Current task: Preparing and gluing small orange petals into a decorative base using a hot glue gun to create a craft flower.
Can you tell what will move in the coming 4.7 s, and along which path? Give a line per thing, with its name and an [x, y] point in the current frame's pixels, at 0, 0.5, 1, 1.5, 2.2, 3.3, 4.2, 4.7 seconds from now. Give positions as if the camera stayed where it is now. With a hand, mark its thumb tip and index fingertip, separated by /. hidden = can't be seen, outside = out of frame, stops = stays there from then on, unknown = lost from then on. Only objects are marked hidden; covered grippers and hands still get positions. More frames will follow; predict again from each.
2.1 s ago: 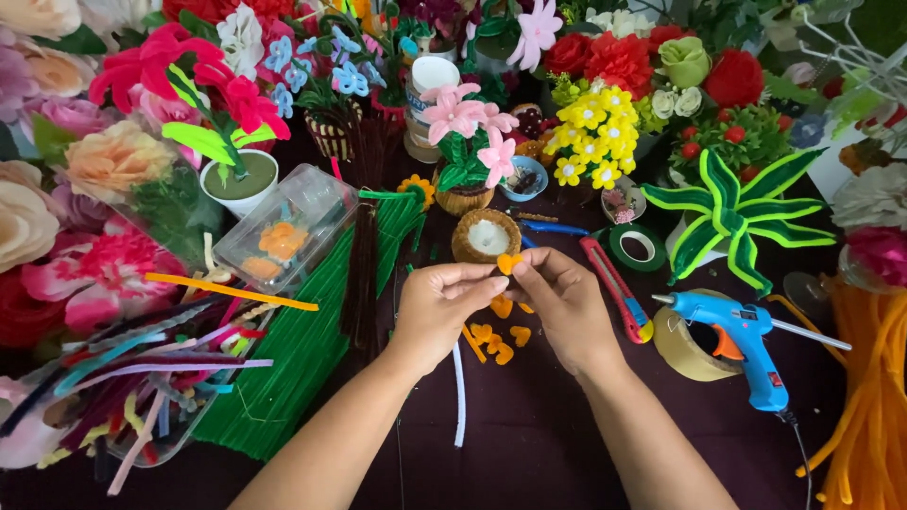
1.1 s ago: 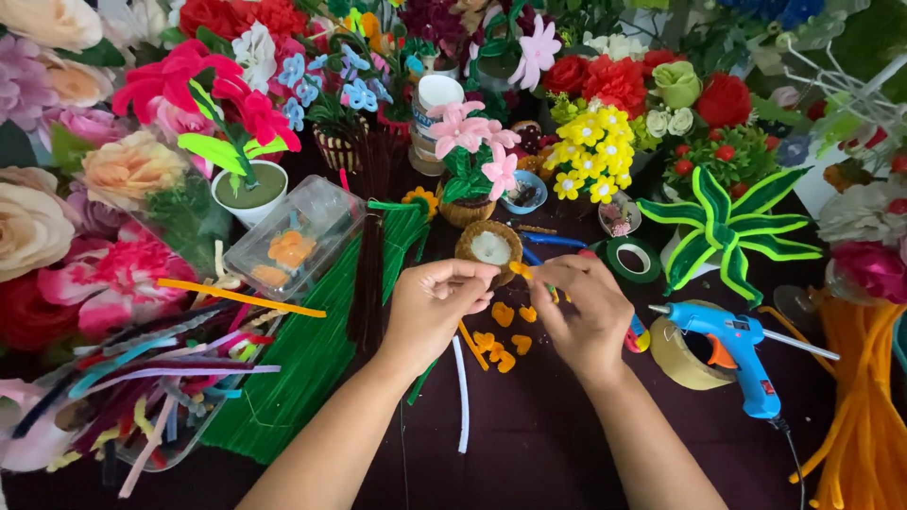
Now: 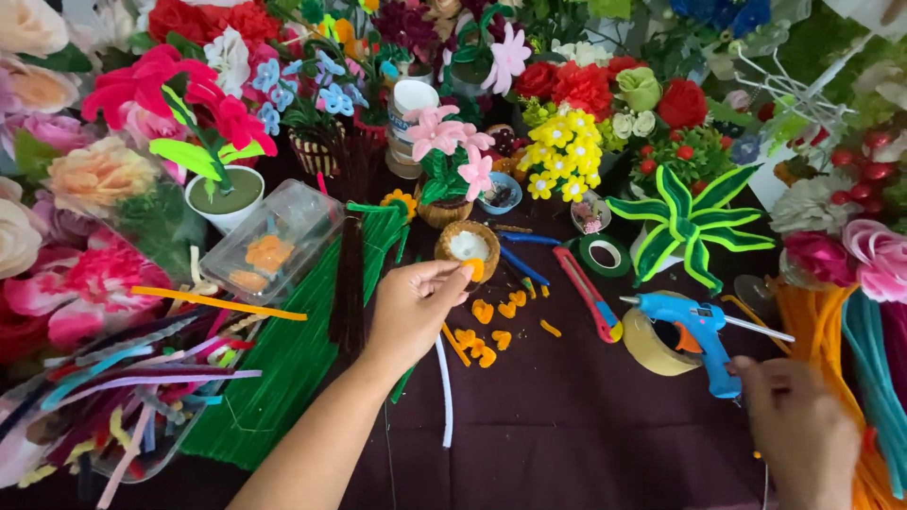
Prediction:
blue hot glue gun: [696, 327] [707, 325] [659, 323] [548, 326] [535, 326] stops
right hand: [738, 368]/[770, 382] [722, 355]/[711, 384] [621, 374]/[618, 327] [540, 365]/[547, 329] [530, 360]/[550, 320] [535, 359]/[556, 323] [537, 357]/[563, 327] [535, 359]/[557, 331]

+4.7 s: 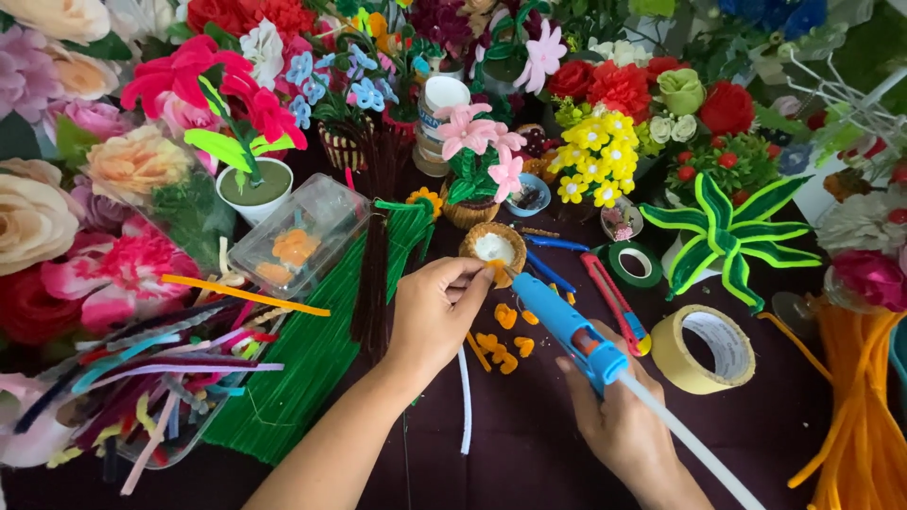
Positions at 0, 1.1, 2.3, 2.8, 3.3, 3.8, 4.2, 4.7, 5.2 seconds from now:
blue hot glue gun: [572, 334] [775, 365] [731, 347] stops
orange heart-shaped petal: [496, 269] [502, 272] [509, 273] [534, 236] [499, 267] stops
left hand: [492, 274]/[497, 270] [497, 279]/[500, 273] [507, 282]/[513, 273] [488, 277]/[468, 238] [496, 286]/[466, 239] [495, 288]/[467, 240] [496, 288]/[468, 240] [505, 290]/[467, 239] [495, 279]/[464, 235]
right hand: [562, 367]/[586, 340] [756, 377]/[764, 422] [533, 288]/[521, 287] [552, 238]/[552, 238] [510, 268]/[504, 265] [503, 267]/[502, 269] stops

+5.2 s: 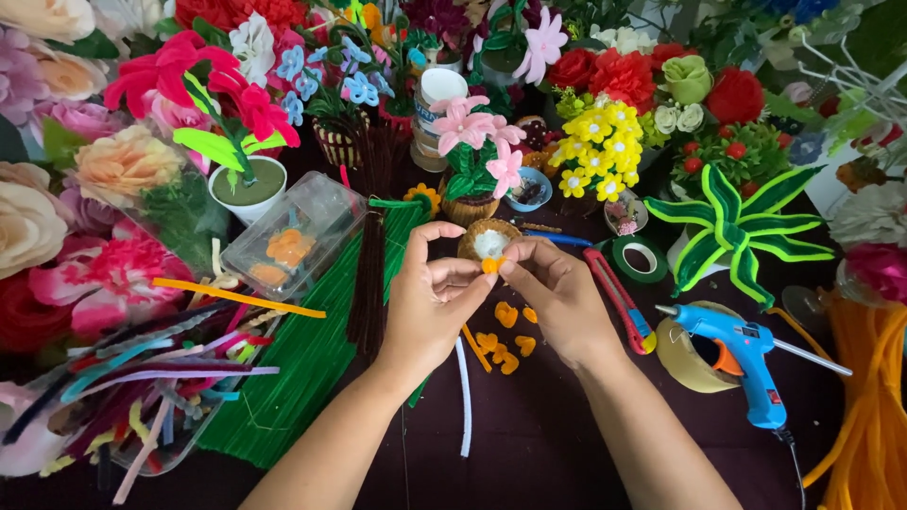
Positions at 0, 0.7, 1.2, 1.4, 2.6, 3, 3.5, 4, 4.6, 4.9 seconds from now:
orange heart-shaped petal: [490, 265] [489, 262] [500, 257] [496, 257] [506, 256] [490, 250] [490, 253] [474, 246] [481, 246] [492, 256]
left hand: [493, 279]/[461, 233] [488, 277]/[456, 230] [503, 276]/[495, 260] [495, 274]/[493, 264] [499, 275]/[492, 254] [492, 264]/[491, 254] [494, 266]/[494, 257] [477, 258]/[478, 251] [483, 272]/[475, 246] [490, 277]/[465, 219]
right hand: [501, 264]/[500, 269] [494, 268]/[506, 240] [506, 261]/[520, 236] [497, 268]/[515, 231] [503, 273]/[503, 264] [493, 268]/[497, 263] [489, 267]/[492, 265] [588, 281]/[585, 268] [768, 381]/[776, 396] [753, 373]/[754, 388]

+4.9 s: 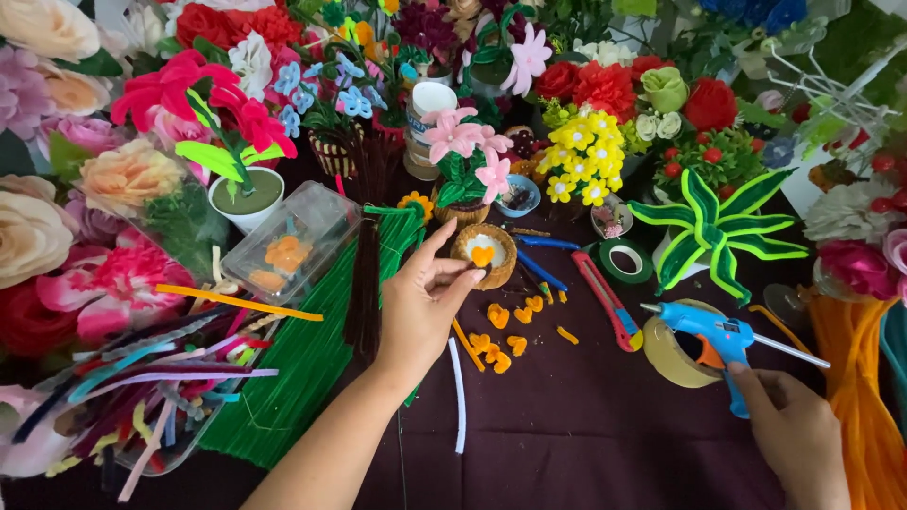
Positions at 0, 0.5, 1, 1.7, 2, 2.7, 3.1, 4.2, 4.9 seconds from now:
blue hot glue gun: [719, 341] [741, 355] [642, 323] [678, 305] [769, 331] [721, 326] [675, 287] [563, 293] [551, 302]
orange heart-shaped petal: [482, 256] [483, 255] [476, 250] [480, 264] [470, 274] [548, 350] stops
orange heart-shaped petal: [497, 315] [497, 315] [497, 315] [497, 315] [497, 315] [499, 314] [501, 321] [474, 256] [475, 259]
dark brown flower center: [480, 269] [484, 269] [480, 264] hidden hidden [536, 354] [536, 354] [536, 354] hidden
left hand: [480, 277]/[455, 222] [482, 275]/[454, 216] [475, 270]/[440, 210] [476, 280]/[453, 223] [464, 288]/[450, 244] [505, 322]/[504, 302] [495, 321]/[499, 323] [466, 257]/[469, 241] [471, 263]/[472, 245]
right hand: [734, 365]/[737, 381] [757, 386]/[734, 371] [635, 347]/[634, 317] [634, 341]/[645, 328] [736, 354]/[716, 347] [686, 347]/[680, 365] [637, 310]/[615, 314] [547, 323]/[553, 291] [541, 332]/[551, 299]

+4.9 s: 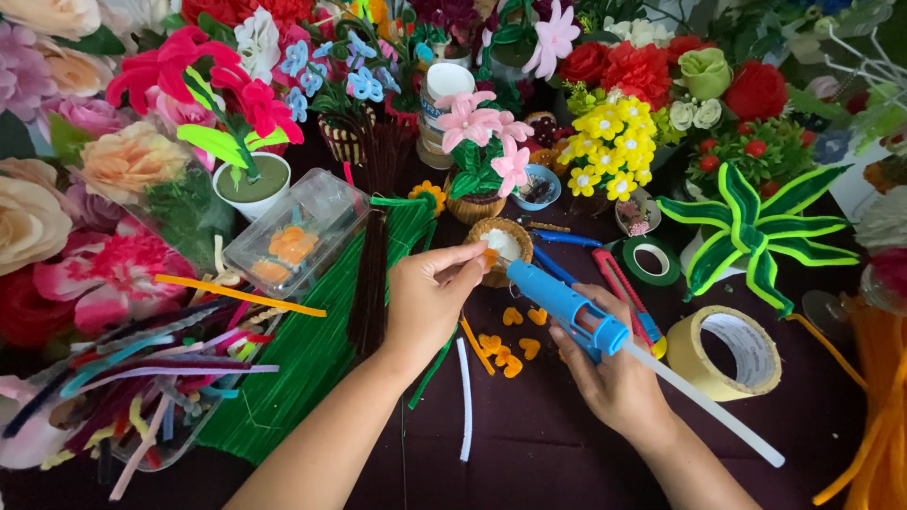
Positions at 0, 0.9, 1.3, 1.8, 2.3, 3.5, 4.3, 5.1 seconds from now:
blue hot glue gun: [570, 309] [571, 310] [572, 310] [570, 309] [574, 309] [578, 310] [789, 363] [759, 350]
orange heart-shaped petal: [489, 258] [491, 260] [491, 260] [490, 258] [490, 257] [490, 257] [505, 267] [536, 295]
left hand: [484, 261]/[486, 242] [488, 266]/[490, 244] [488, 264]/[488, 243] [483, 263]/[487, 242] [482, 263]/[487, 241] [484, 263]/[487, 242] [500, 271]/[498, 245] [527, 303]/[528, 252]
right hand: [557, 338]/[569, 303] [561, 338]/[581, 297] [561, 338]/[576, 304] [558, 343]/[581, 295] [564, 336]/[585, 296] [565, 338]/[585, 300] [775, 367]/[784, 418] [769, 338]/[776, 346]

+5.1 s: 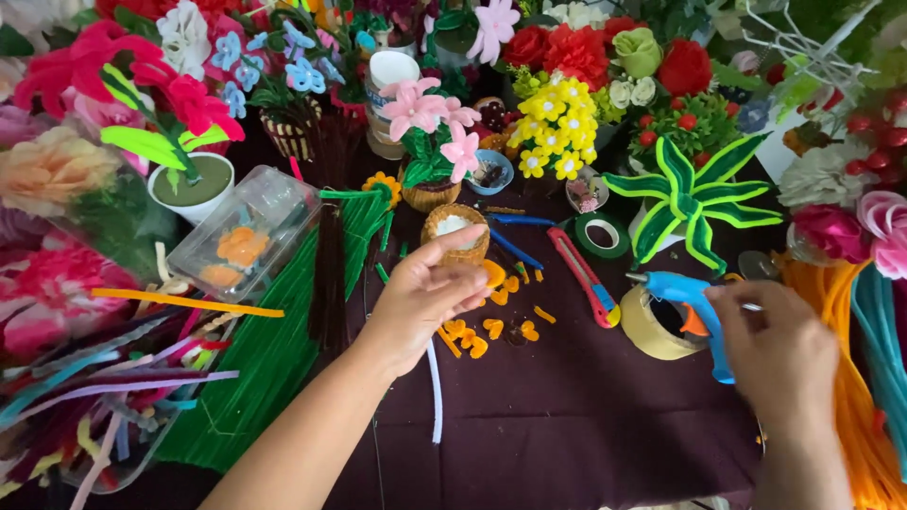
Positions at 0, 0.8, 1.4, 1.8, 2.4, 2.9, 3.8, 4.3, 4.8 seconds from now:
orange heart-shaped petal: [529, 330] [529, 330] [529, 330] [537, 311] [481, 255] [489, 257] [493, 263] [492, 270] [489, 274]
orange heart-shaped petal: [492, 273] [511, 331] [535, 244] [542, 264] [493, 284] stops
dark brown flower center: [516, 336] hidden hidden hidden [468, 258] [476, 260] [480, 266] hidden hidden
left hand: [484, 282]/[483, 233] [505, 332]/[520, 267] [520, 334]/[513, 312] [530, 321]/[524, 308] [473, 270]/[468, 249] [478, 276]/[475, 245] [482, 280]/[480, 253] [492, 290]/[487, 266] [491, 297]/[492, 276]
right hand: [708, 295]/[715, 302] [518, 318]/[505, 315] [545, 239]/[535, 234] [553, 258]/[549, 258] [506, 276]/[495, 277] [504, 275]/[496, 276] [506, 274]/[501, 273] [506, 283]/[503, 276] [506, 285]/[502, 280]

